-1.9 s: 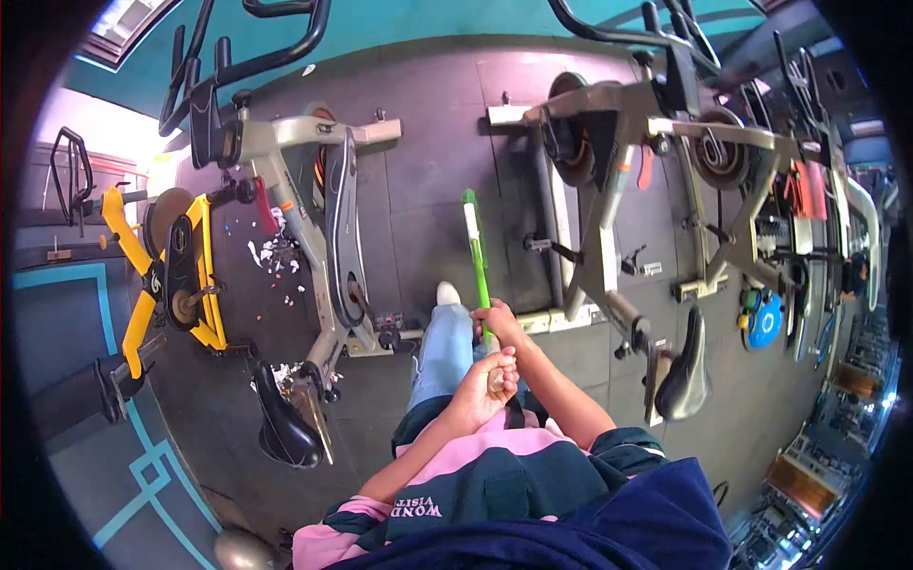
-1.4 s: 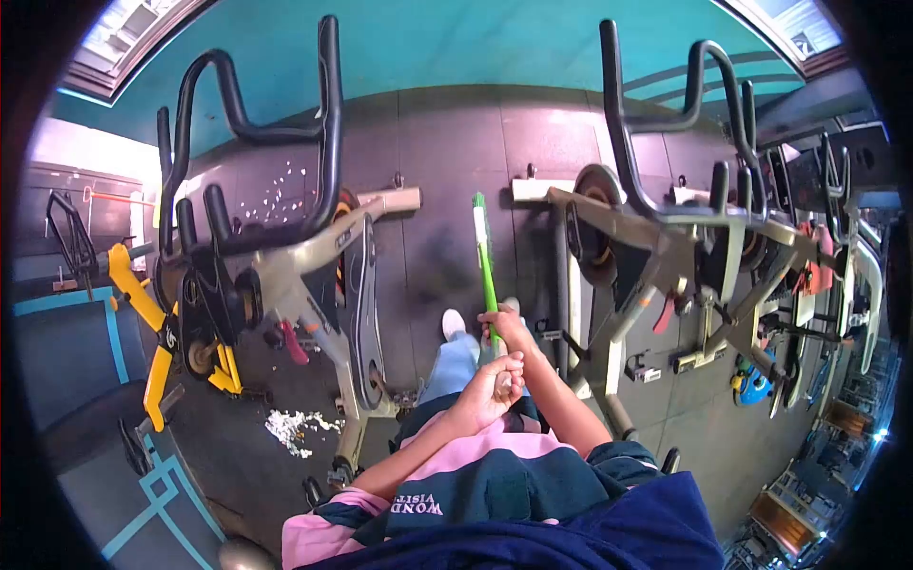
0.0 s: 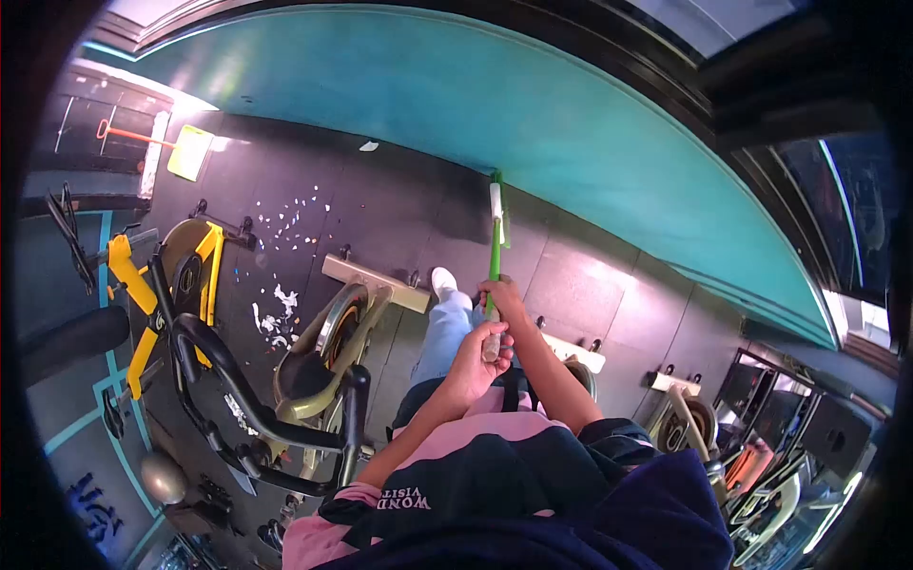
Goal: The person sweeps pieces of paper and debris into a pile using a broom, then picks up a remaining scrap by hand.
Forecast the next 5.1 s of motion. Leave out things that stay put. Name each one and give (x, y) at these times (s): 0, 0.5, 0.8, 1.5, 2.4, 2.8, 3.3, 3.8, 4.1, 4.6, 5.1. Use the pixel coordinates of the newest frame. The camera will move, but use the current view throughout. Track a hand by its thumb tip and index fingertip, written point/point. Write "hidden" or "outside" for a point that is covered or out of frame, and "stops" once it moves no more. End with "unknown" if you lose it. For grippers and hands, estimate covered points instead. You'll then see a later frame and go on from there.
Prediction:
green broom: (496, 245) (423, 198) (387, 181) (337, 148) (281, 188) (275, 189) (264, 188) (258, 204) (282, 185) (293, 136) (282, 160)
pile of paper scraps and debris: (282, 278) (282, 278) (282, 278) (282, 278) (282, 278) (240, 260) (233, 255) (224, 251) (218, 250) (218, 250) (210, 239)
larger white paper scrap: (368, 145) (368, 145) (368, 145) (368, 145) (368, 145) (368, 145) (368, 145) (368, 145) (368, 145) (368, 145) (287, 194)
left hand: (500, 327)/(507, 327) (455, 248)/(451, 234) (442, 207)/(431, 200) (360, 145)/(358, 161) (305, 182)/(294, 198) (305, 159)/(298, 184) (303, 170)/(289, 191) (303, 183)/(288, 205) (317, 168)/(309, 188) (335, 124)/(332, 141) (324, 131)/(315, 154)
right hand: (481, 282)/(484, 285) (436, 243)/(446, 252) (420, 222)/(428, 225) (375, 182)/(376, 183) (306, 206)/(311, 206) (307, 197)/(311, 196) (299, 199)/(301, 196) (291, 211)/(294, 208) (311, 197)/(314, 193) (338, 144)/(336, 132) (323, 163)/(322, 161)

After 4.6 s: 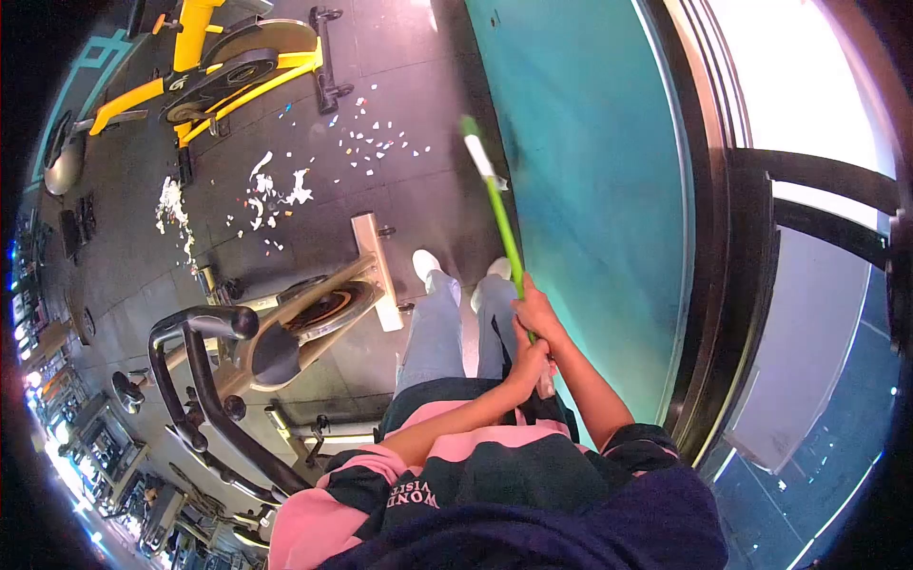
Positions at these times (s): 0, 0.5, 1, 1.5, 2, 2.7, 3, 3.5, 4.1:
green broom: (504, 224) (466, 212) (476, 216) (467, 204) (451, 199) (475, 164) (384, 181) (457, 153) (373, 175)
pile of paper scraps and debris: (302, 177) (310, 165) (310, 163) (304, 172) (293, 168) (293, 168) (280, 159) (259, 147) (261, 145)
larger white paper scrap: (502, 184) (415, 172) (403, 162) (344, 186) stops
left hand: (547, 344)/(523, 315) (532, 308)/(498, 286) (513, 293)/(488, 276) (537, 298)/(502, 281) (489, 273)/(467, 249) (493, 236)/(483, 212) (419, 231)/(406, 217) (501, 233)/(481, 210) (451, 244)/(410, 229)
right hand: (519, 301)/(528, 273) (487, 276)/(486, 261) (485, 269)/(487, 258) (498, 269)/(497, 251) (460, 247)/(466, 238) (480, 211)/(493, 203) (400, 227)/(408, 216) (478, 213)/(485, 199) (417, 231)/(416, 207)

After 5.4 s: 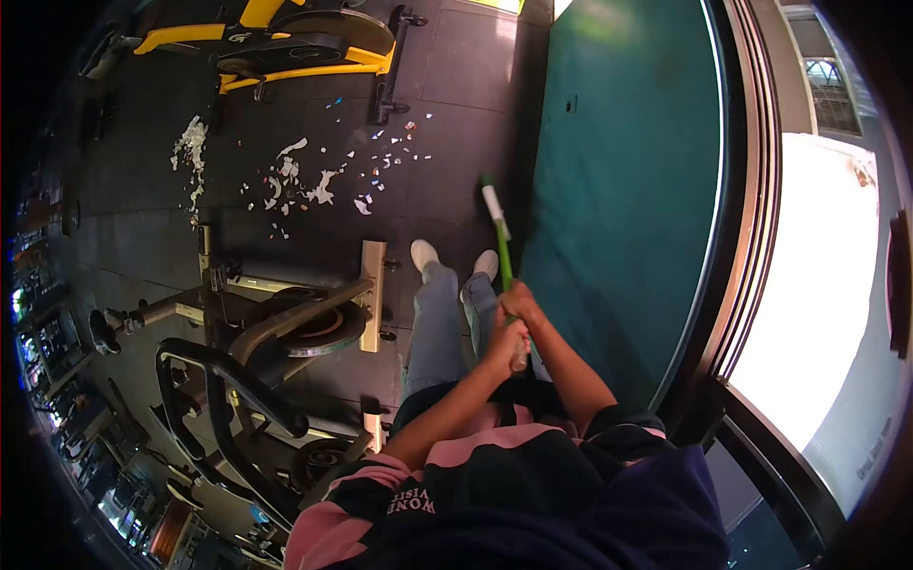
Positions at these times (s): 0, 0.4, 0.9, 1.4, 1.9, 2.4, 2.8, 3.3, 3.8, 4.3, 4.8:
green broom: (504, 249) (400, 232) (498, 221) (426, 198) (443, 138) (426, 173) (412, 190) (359, 187) (354, 209) (363, 214) (371, 204)
pile of paper scraps and debris: (317, 177) (305, 166) (303, 161) (289, 152) (298, 138) (282, 139) (281, 153) (259, 157) (263, 166) (257, 168) (282, 163)
larger white paper scrap: (361, 207) (360, 205) (349, 216) (349, 216) (349, 216) (349, 216) (349, 216) (349, 216) (349, 216) (349, 216) (328, 209)
left hand: (524, 326)/(516, 305) (473, 320)/(441, 300) (503, 301)/(489, 272) (485, 298)/(457, 270) (455, 195)/(449, 177) (488, 266)/(458, 243) (429, 244)/(417, 222) (426, 263)/(391, 241) (398, 267)/(375, 248) (429, 299)/(397, 279) (442, 274)/(408, 255)
right hand: (501, 297)/(509, 289) (429, 297)/(432, 274) (488, 267)/(499, 263) (449, 264)/(456, 241) (443, 180)/(458, 167) (452, 239)/(456, 219) (417, 234)/(421, 237) (386, 241)/(386, 227) (372, 249)/(374, 245) (397, 273)/(398, 255) (402, 252)/(401, 238)

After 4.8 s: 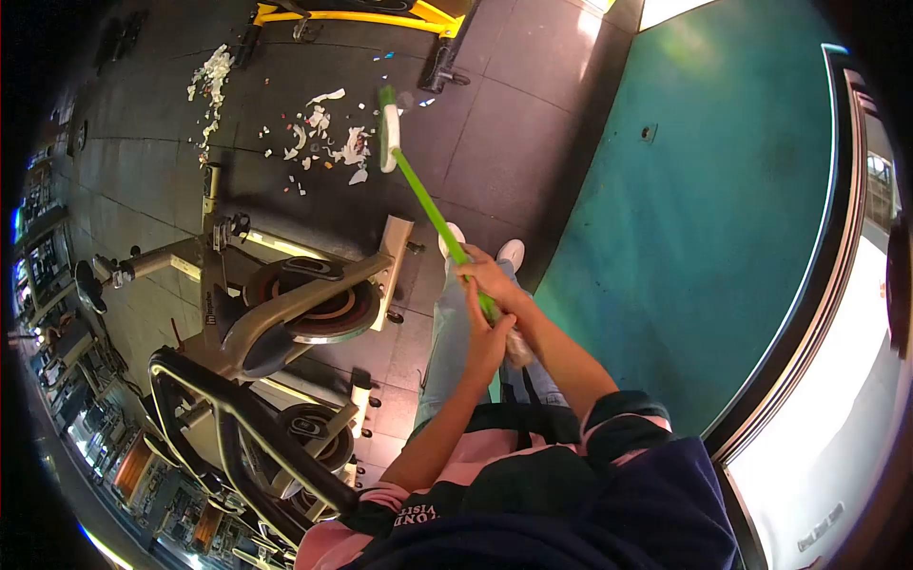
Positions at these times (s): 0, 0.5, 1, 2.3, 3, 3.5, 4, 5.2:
green broom: (428, 207) (529, 211) (522, 205) (521, 202) (524, 201) (515, 236) (556, 298) (494, 269)
left hand: (503, 316)/(465, 282) (443, 261)/(437, 254) (440, 222)/(419, 225) (421, 193)/(409, 210) (439, 179)/(435, 182) (492, 253)/(487, 247) (572, 359)/(562, 344) (515, 375)/(502, 335)
right hand: (453, 270)/(452, 249) (556, 279)/(557, 259) (560, 275)/(563, 255) (557, 271)/(560, 252) (560, 270)/(565, 262) (539, 301)/(535, 289) (548, 352)/(555, 335) (488, 310)/(496, 301)

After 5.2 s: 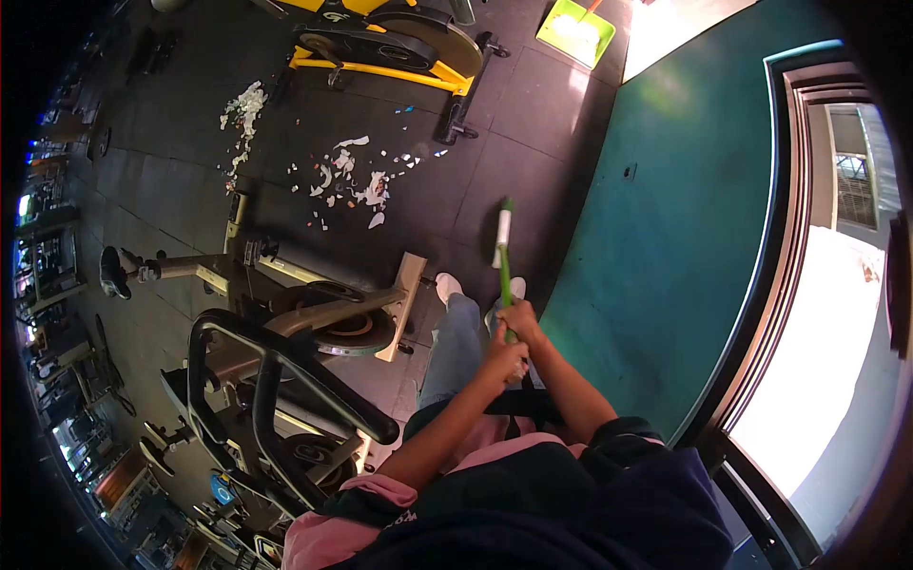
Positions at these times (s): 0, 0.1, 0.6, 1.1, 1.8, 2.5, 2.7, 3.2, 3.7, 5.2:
green broom: (505, 274) (477, 272) (479, 246) (584, 239) (491, 212) (435, 204) (430, 192) (484, 194) (458, 179) (431, 166)
pile of paper scraps and debris: (351, 180) (351, 180) (351, 180) (351, 180) (363, 153) (354, 154) (345, 153) (340, 144) (352, 136) (326, 141)
left hand: (526, 350)/(513, 323) (502, 339)/(489, 313) (528, 345)/(497, 308) (579, 315)/(572, 285) (546, 299)/(512, 268) (471, 269)/(455, 248) (486, 272)/(455, 249) (500, 250)/(484, 233) (529, 236)/(492, 220) (492, 216)/(456, 211)
right hand: (499, 313)/(505, 308) (472, 308)/(477, 306) (492, 304)/(488, 297) (557, 277)/(564, 280) (508, 269)/(510, 256) (438, 253)/(442, 250) (447, 252)/(447, 243) (475, 241)/(478, 245) (484, 223)/(485, 213) (451, 205)/(453, 203)

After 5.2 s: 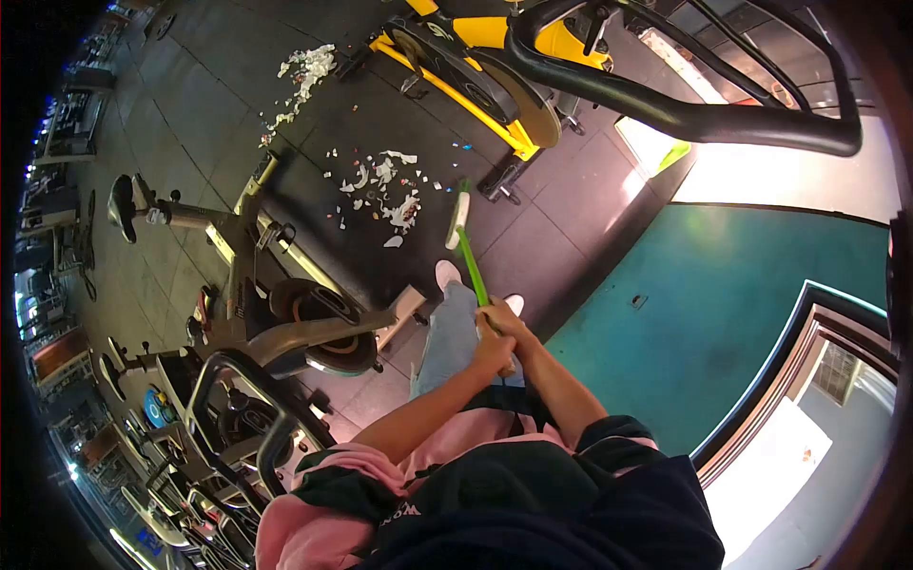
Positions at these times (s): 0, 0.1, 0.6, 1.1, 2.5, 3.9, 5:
green broom: (472, 265) (452, 252) (472, 251) (410, 209) (460, 163) (429, 182) (364, 219)
pile of paper scraps and debris: (382, 191) (381, 188) (363, 184) (361, 186) (376, 180) (376, 180) (366, 182)
left hand: (508, 343)/(478, 318) (486, 333)/(471, 294) (510, 346)/(479, 318) (449, 277)/(427, 256) (497, 208)/(485, 197) (460, 237)/(431, 223) (410, 209)/(396, 234)
right hand: (476, 309)/(478, 304) (455, 294)/(457, 290) (477, 308)/(480, 300) (422, 250)/(424, 246) (473, 207)/(477, 194) (443, 226)/(452, 218) (399, 238)/(402, 235)

